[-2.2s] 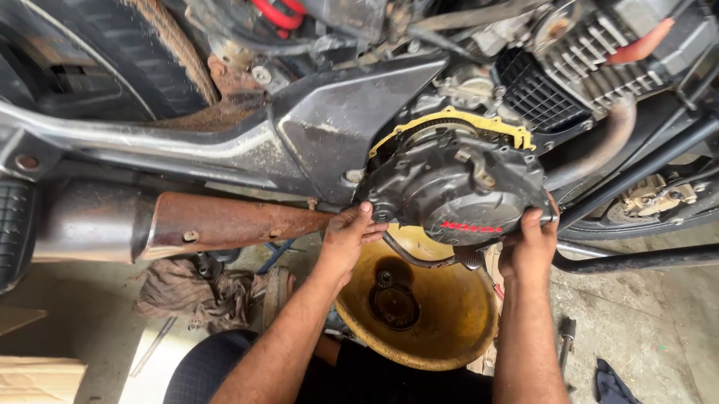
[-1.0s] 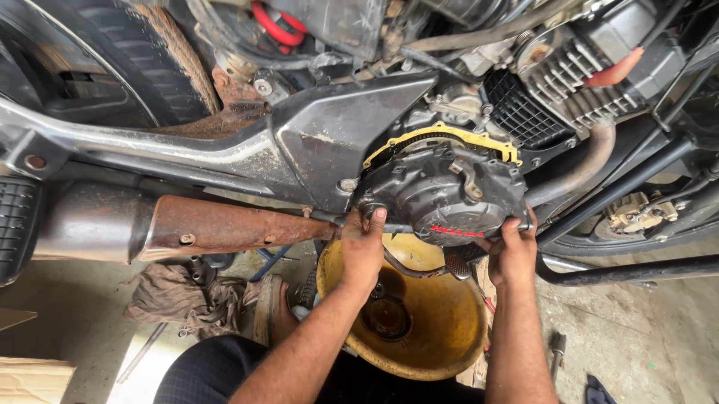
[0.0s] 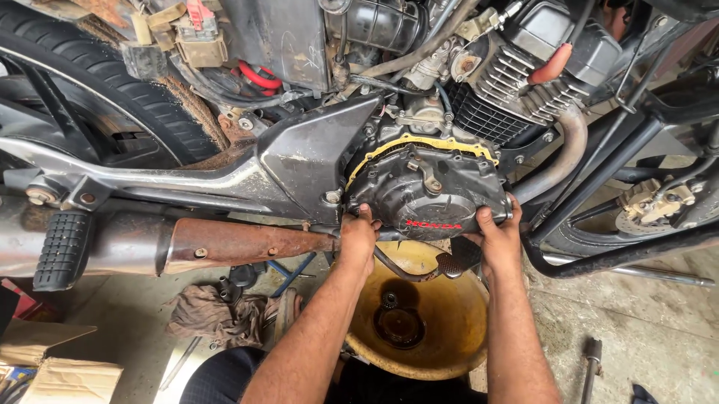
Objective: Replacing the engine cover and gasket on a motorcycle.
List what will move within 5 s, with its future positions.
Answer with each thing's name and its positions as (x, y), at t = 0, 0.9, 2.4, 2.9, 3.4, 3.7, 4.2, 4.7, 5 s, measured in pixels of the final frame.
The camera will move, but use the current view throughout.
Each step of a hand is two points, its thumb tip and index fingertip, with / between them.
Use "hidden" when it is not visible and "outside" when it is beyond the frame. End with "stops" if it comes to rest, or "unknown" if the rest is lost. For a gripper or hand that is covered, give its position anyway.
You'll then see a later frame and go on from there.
dark grey Honda engine cover: (427, 192) (432, 188) (419, 184) (415, 181) (417, 182) (418, 182) (413, 186) (411, 189) (411, 198)
left hand: (367, 205)/(369, 210) (366, 196)/(367, 202) (364, 199)/(354, 203) (365, 197)/(359, 199) (371, 200)/(370, 201) (369, 197)/(369, 199) (369, 204)/(368, 206) (364, 209)/(365, 209) (365, 223)/(360, 216)
right hand: (484, 206)/(506, 194) (480, 200)/(505, 189) (480, 195)/(504, 185) (457, 229)/(519, 202) (495, 187)/(513, 182) (494, 186)/(509, 183) (502, 193)/(507, 193) (500, 200)/(508, 198) (506, 212)/(514, 208)

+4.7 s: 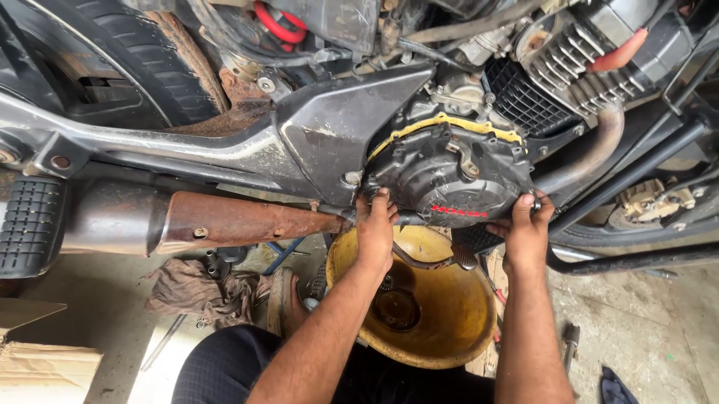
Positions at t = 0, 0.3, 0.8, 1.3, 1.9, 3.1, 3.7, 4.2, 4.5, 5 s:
dark grey Honda engine cover: (449, 176) (450, 187) (453, 221) (470, 310) (421, 359) (453, 373) stops
yellow gasket: (447, 120) (447, 120) (447, 120) (447, 120) (447, 120) (462, 152) (463, 152) (469, 146) (470, 149) (478, 147)
left hand: (383, 191)/(380, 190) (384, 207)/(374, 197) (382, 228)/(366, 208) (361, 305)/(369, 264) (327, 332)/(328, 289) (388, 157)/(381, 116) (396, 130)/(384, 116) (395, 124)/(386, 117) stops
right hand: (528, 193)/(531, 190) (534, 206)/(537, 202) (534, 237)/(536, 226) (576, 321)/(545, 305) (504, 365)/(487, 362) (487, 185)/(505, 180) (496, 172)/(509, 173) (498, 163)/(520, 160) (487, 174)/(507, 180) (487, 179)/(500, 177)

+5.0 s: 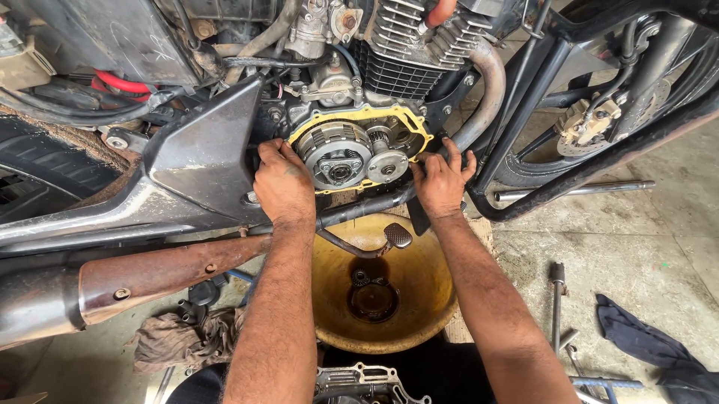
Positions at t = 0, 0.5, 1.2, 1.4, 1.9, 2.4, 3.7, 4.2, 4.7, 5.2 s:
dark grey Honda engine cover: (365, 388) (365, 388) (365, 388) outside outside (368, 308) (356, 184) (351, 181) stops
yellow gasket: (357, 147) (356, 148) (329, 126) stops
left hand: (285, 144)/(277, 145) (286, 146)/(277, 141) outside/(260, 370) outside/(275, 386) (270, 399)/(282, 383) (261, 266)/(306, 265) (295, 217)/(308, 218) (289, 213)/(302, 211) (283, 209)/(298, 208) (283, 206)/(297, 207)
right hand: (413, 164)/(423, 159) (412, 161)/(419, 159) outside/(431, 370) outside/(412, 382) outside/(464, 367) (468, 268)/(502, 222) (444, 155)/(439, 161) (437, 152)/(435, 155) (436, 152)/(436, 155) (435, 146)/(433, 150)

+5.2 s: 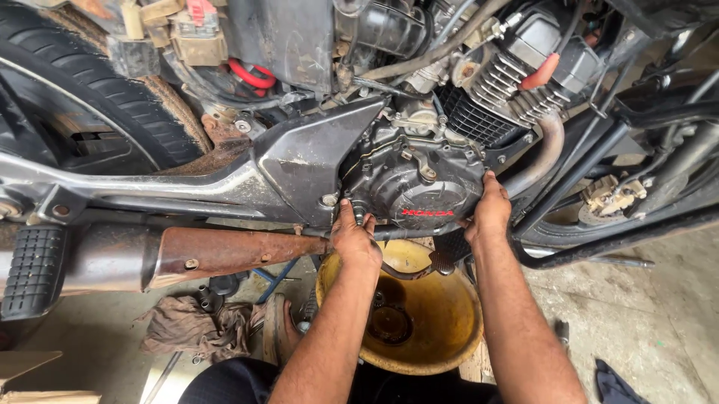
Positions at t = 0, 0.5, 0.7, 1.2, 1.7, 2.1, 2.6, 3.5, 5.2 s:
dark grey Honda engine cover: (416, 185) (414, 188) (414, 185) (405, 180) (413, 185) (389, 179) (398, 179) (422, 168) (422, 168)
yellow plastic basin: (401, 306) (401, 306) (401, 306) (401, 306) (401, 306) (401, 306) (401, 306) (393, 287) (393, 229)
left hand: (344, 200)/(352, 204) (340, 202)/(348, 200) (340, 201)/(347, 200) (337, 202)/(344, 198) (336, 201)/(345, 199) (338, 205)/(346, 203) (348, 209)/(350, 204) (412, 213)/(362, 142) (416, 197)/(368, 127)
right hand: (492, 174)/(485, 178) (497, 185)/(505, 186) (474, 208)/(519, 188) (401, 201)/(449, 167) (403, 253)/(442, 227) (392, 202)/(450, 178) (395, 178)/(437, 147) (456, 311)/(461, 308) unknown

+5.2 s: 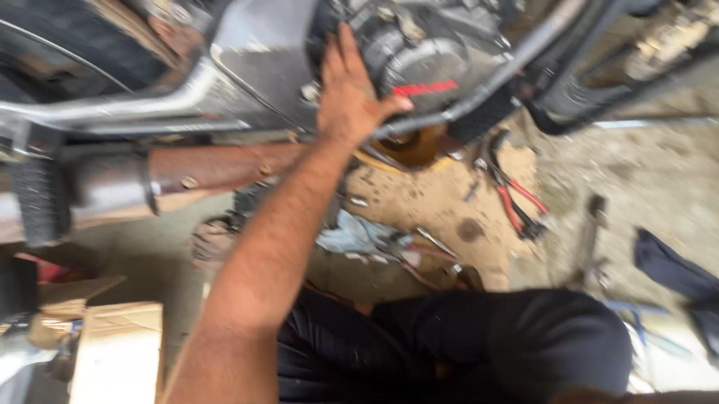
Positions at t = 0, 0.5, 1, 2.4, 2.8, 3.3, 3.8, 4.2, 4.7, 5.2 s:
light blue rag: (357, 237) (357, 237) (373, 245) outside outside hidden hidden hidden hidden hidden
pliers with faded pink handles: (409, 257) (409, 257) (409, 257) (457, 224) (475, 254) (461, 268) stops
small metal cable bracket: hidden hidden hidden hidden hidden hidden hidden (344, 237) (394, 239) (471, 50)
metal cover bolts: hidden hidden hidden (311, 245) (311, 245) (313, 244) (314, 244) (327, 240) (358, 187) (400, 115)
left hand: (412, 110)/(337, 25) (399, 103)/(319, 24) (356, 231)/(359, 226) outside (202, 334)/(194, 323) (317, 251)/(315, 243) (307, 248)/(306, 243) (312, 245)/(329, 234) (376, 241)/(382, 218) (436, 73)/(426, 33)

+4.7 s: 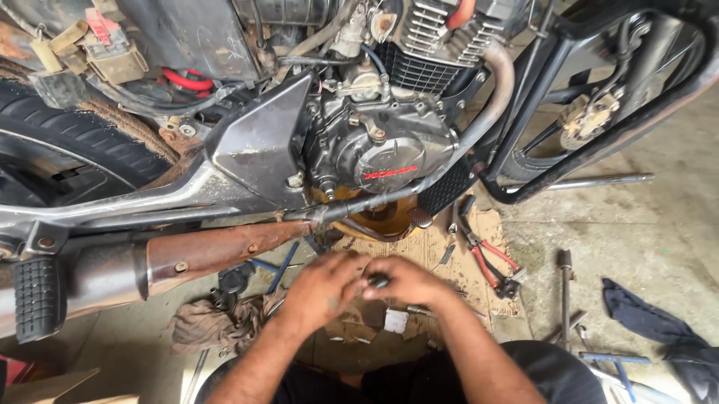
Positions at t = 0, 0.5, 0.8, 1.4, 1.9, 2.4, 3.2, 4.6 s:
stained brown rag: (219, 324) (219, 324) (219, 324) (219, 324) (219, 324) (219, 324) (219, 324) (198, 350)
small metal cable bracket: (379, 279) (427, 117) (420, 121) (423, 116) (426, 115) (419, 110) hidden hidden
metal cover bolts: (342, 234) (375, 169) (398, 122) (399, 119) hidden hidden hidden hidden
left hand: (363, 281)/(367, 259) (402, 135)/(391, 106) (403, 134)/(394, 120) (402, 136)/(395, 116) (405, 115)/(393, 107) (403, 117)/(389, 107) (334, 230)/(336, 217) (254, 347)/(243, 316)
right hand: (364, 302)/(363, 286) (409, 127)/(413, 111) (401, 129)/(408, 113) (402, 124)/(410, 106) (424, 124)/(428, 108) (430, 111)/(429, 98) (468, 187)/(479, 172) (421, 310)/(418, 293)

